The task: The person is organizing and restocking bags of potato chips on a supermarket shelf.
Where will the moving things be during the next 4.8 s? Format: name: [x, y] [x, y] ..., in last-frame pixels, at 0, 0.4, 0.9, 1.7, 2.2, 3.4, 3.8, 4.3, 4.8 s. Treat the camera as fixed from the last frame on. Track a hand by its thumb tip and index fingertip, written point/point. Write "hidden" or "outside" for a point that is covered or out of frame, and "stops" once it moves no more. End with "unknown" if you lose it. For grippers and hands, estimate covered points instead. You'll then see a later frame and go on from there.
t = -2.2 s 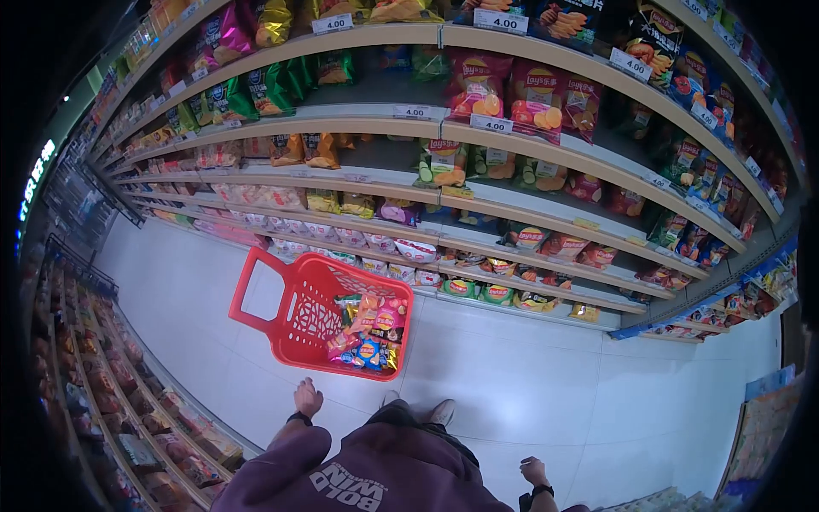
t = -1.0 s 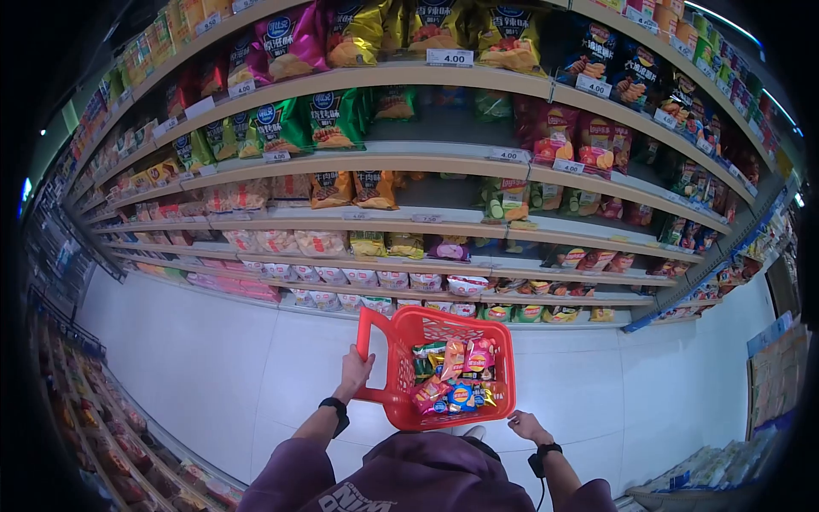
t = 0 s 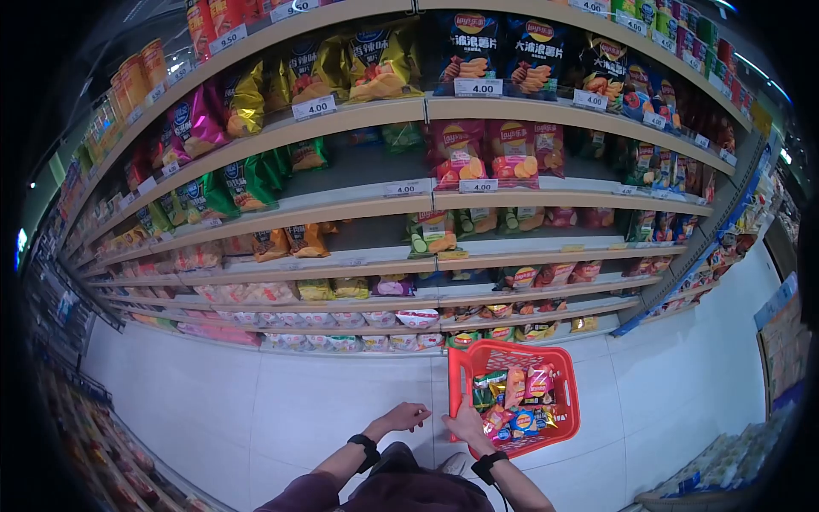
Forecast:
red shopping basket: [516, 397] [538, 390] stops
pink Lay's chip bag: [458, 154] [458, 154] [458, 154] [445, 153] [462, 181] [457, 152] [456, 153] [453, 154] [449, 155]
left hand: [430, 410]/[426, 417] [408, 390]/[407, 388] [420, 189]/[420, 183] [447, 178]/[417, 147] [461, 207]/[458, 187] [450, 162]/[435, 132] [437, 133]/[431, 136] [463, 162]/[454, 166] [450, 155]/[440, 141]
right hand: [445, 418]/[463, 400] [477, 402]/[500, 392] [465, 195]/[480, 178] [470, 140]/[468, 137] [486, 137]/[487, 141] [461, 160]/[478, 145] [494, 153]/[518, 142] [496, 162]/[522, 148] [541, 149]/[568, 140]

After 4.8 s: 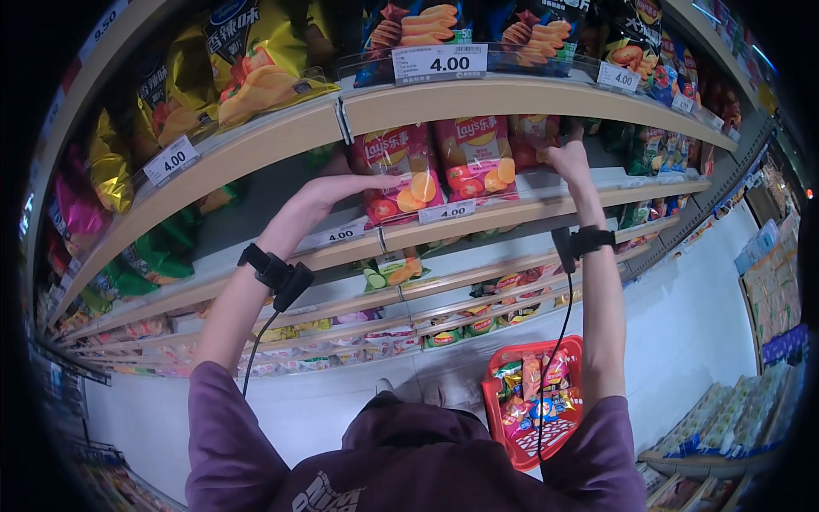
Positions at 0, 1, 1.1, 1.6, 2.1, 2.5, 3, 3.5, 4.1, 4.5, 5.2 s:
left hand: [399, 180]/[381, 149] [326, 120]/[337, 118] [329, 122]/[338, 120] [346, 134]/[352, 135] [329, 146]/[331, 140] [366, 120]/[378, 126] [365, 127]/[384, 133] [344, 142]/[370, 146] [360, 143]/[381, 148] [357, 143]/[374, 149] [312, 134]/[314, 137]
right hand: [533, 140]/[567, 123] [540, 100]/[532, 113] [540, 100]/[528, 111] [544, 110]/[530, 116] [582, 115]/[556, 127] [577, 117]/[555, 127] [554, 108]/[529, 121] [525, 136]/[530, 133] [483, 173]/[514, 144] [475, 194]/[497, 157] [421, 233]/[434, 190]

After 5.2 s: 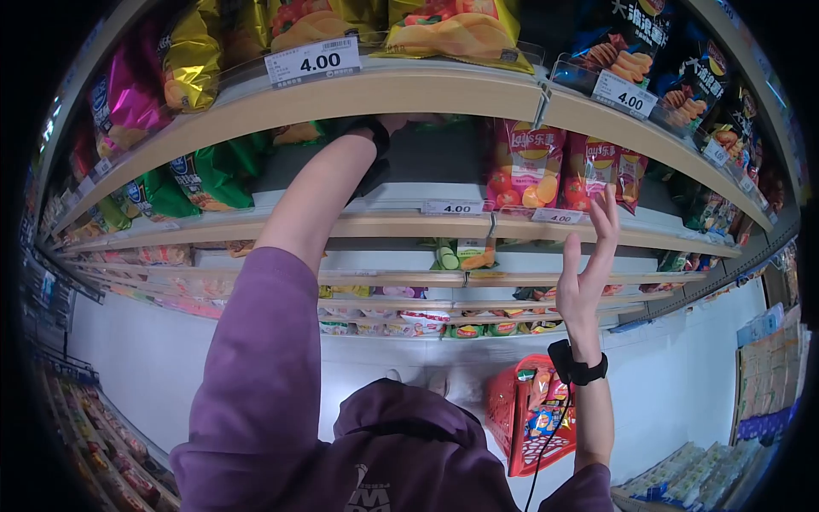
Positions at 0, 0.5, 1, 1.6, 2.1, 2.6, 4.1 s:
green Lay's chip bag: [442, 122] [434, 120] [388, 200] [371, 238] [366, 234] [336, 249] [341, 250]
left hand: [435, 98]/[432, 102] [426, 101]/[424, 103] [337, 236]/[344, 224] [328, 292]/[339, 264] [324, 284]/[333, 247] [337, 258]/[346, 219] [338, 270]/[351, 232]
right hand: [573, 234]/[595, 201] [507, 250]/[521, 220] [436, 202]/[467, 170] [406, 193]/[410, 191] [392, 171]/[402, 178] [336, 192]/[349, 190] [376, 203]/[401, 183]

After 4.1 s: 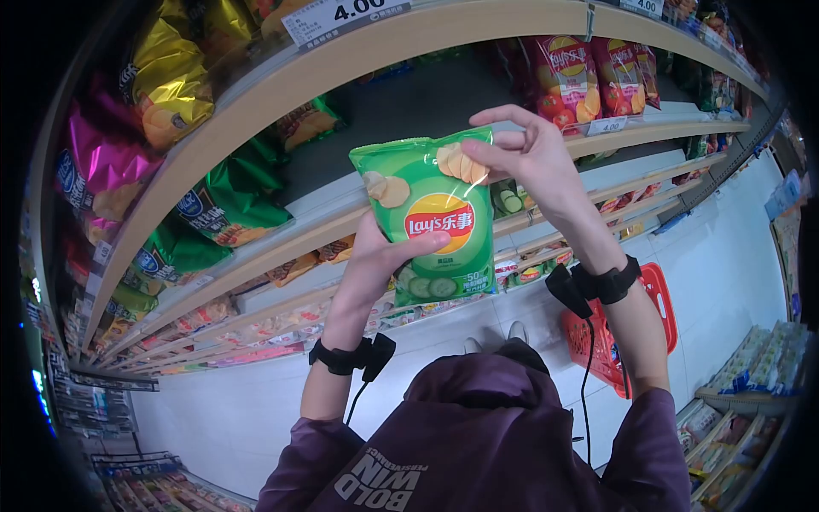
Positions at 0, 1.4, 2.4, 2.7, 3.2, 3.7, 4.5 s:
red shopping basket: [614, 333] [614, 333] [614, 333] [614, 333] [623, 323] [626, 318] [605, 317]
green Lay's chip bag: [433, 218] [449, 59] stops
left hand: [449, 237]/[437, 194] [439, 54]/[432, 39] [439, 46]/[429, 34] [469, 112]/[468, 108] [405, 395]/[404, 391] [431, 428]/[426, 426] [440, 449]/[435, 447]
right hand: [468, 147]/[473, 125] [553, 223]/[544, 215] [533, 238]/[528, 231] [519, 262]/[517, 252] [607, 324]/[627, 296] [608, 336]/[618, 329] [585, 386]/[592, 377]

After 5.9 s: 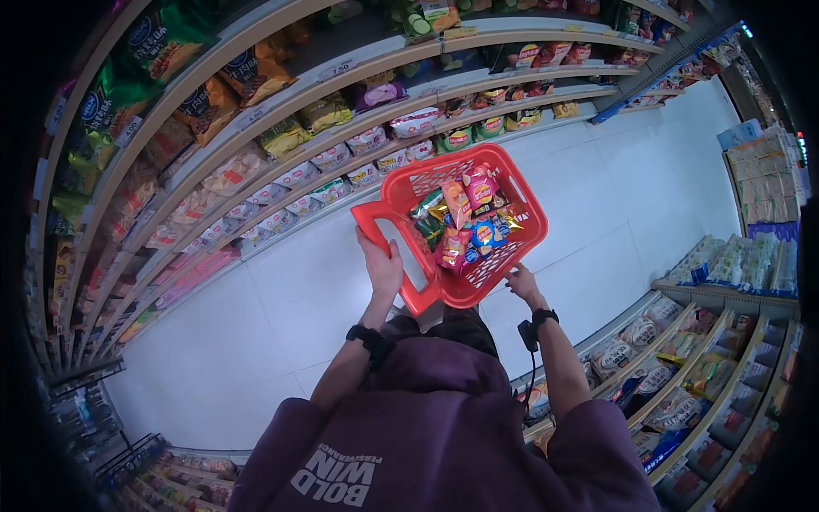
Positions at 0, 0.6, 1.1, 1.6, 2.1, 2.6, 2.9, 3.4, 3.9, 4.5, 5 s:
red shopping basket: [461, 228] [483, 182] [463, 186] [480, 176] [497, 198] [500, 209] [507, 212] stops
peach-colored Lay's chip bag: [457, 204] [457, 204] [458, 198] [462, 207] [492, 185] [488, 216] [474, 195] [507, 194] [531, 179] [525, 199] [531, 212]
left hand: [391, 241]/[358, 226] [394, 239]/[395, 226] [394, 249]/[392, 235] [398, 243]/[398, 230] [402, 242]/[400, 231] [428, 241]/[411, 227] [446, 206]/[444, 196] [486, 218]/[470, 198] [477, 193]/[477, 197] [466, 191]/[471, 201] [480, 191]/[480, 203]
right hand: [500, 270]/[507, 262] [478, 222]/[479, 223] [460, 216]/[459, 219] [475, 209]/[474, 214] [503, 191]/[505, 200] [502, 210]/[500, 210] [531, 198]/[523, 194] [572, 168]/[563, 161] [592, 140]/[585, 147] [578, 156]/[574, 171] [583, 164]/[563, 170]

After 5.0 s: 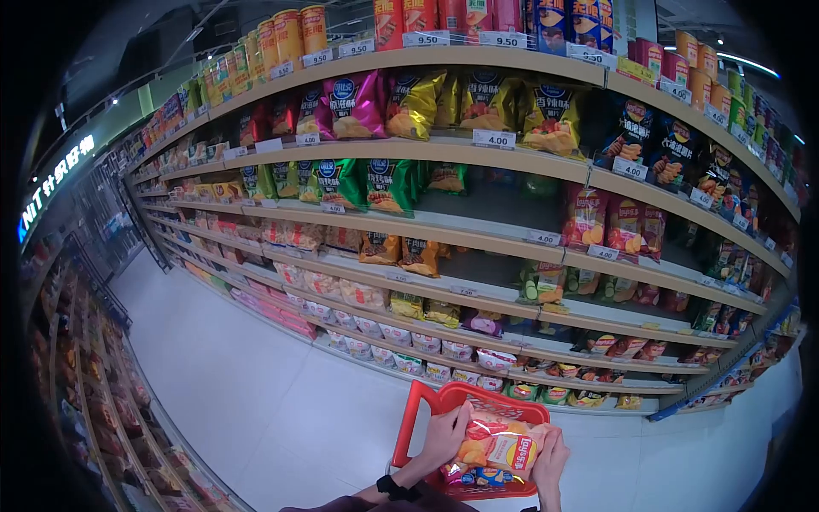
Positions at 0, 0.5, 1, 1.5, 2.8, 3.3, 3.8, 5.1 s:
peach-colored Lay's chip bag: [499, 445] [495, 438] [490, 440] [494, 443] [527, 420] [497, 429] [487, 424] [412, 399]
left hand: [468, 409]/[468, 418] [459, 405]/[474, 413] [444, 402]/[453, 419] [457, 402]/[468, 413] [482, 441]/[485, 442] [491, 452]/[494, 434] [486, 430]/[485, 421] [416, 408]/[416, 393]
right hand: [554, 431]/[542, 432] [540, 432]/[536, 429] [530, 435]/[523, 439] [534, 439]/[527, 443] [531, 424]/[539, 415] [499, 450]/[515, 421] [485, 454]/[505, 423] [427, 443]/[420, 445]

